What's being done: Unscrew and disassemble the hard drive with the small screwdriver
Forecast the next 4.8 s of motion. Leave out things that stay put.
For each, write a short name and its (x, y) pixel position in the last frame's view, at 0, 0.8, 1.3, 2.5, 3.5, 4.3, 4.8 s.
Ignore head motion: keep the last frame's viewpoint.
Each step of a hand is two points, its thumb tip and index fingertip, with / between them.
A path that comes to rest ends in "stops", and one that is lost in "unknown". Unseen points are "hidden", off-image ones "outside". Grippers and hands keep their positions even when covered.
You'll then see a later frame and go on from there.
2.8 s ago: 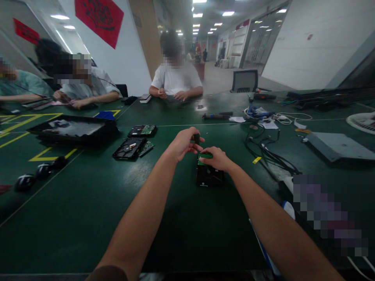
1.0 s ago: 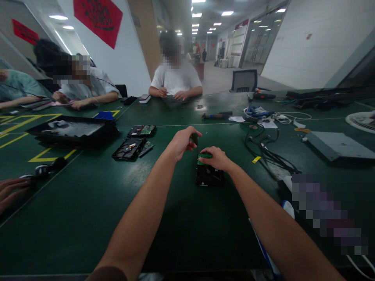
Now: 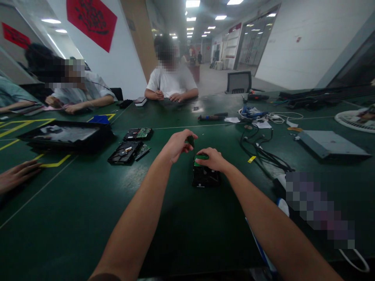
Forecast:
left hand: (194, 133)/(197, 137) (195, 135)/(196, 137) (196, 135)/(197, 137) (195, 133)/(196, 136) (195, 128)/(192, 135) (191, 126)/(190, 133) (198, 127)/(196, 137)

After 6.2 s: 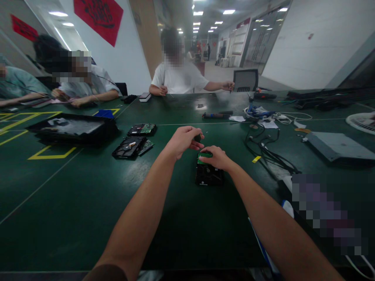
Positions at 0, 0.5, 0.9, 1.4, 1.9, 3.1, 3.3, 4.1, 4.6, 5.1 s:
left hand: (202, 130)/(203, 135) (207, 133)/(201, 136) (205, 129)/(202, 136) (198, 130)/(201, 136) (199, 127)/(195, 133) (202, 126)/(202, 132) (201, 127)/(203, 134) stops

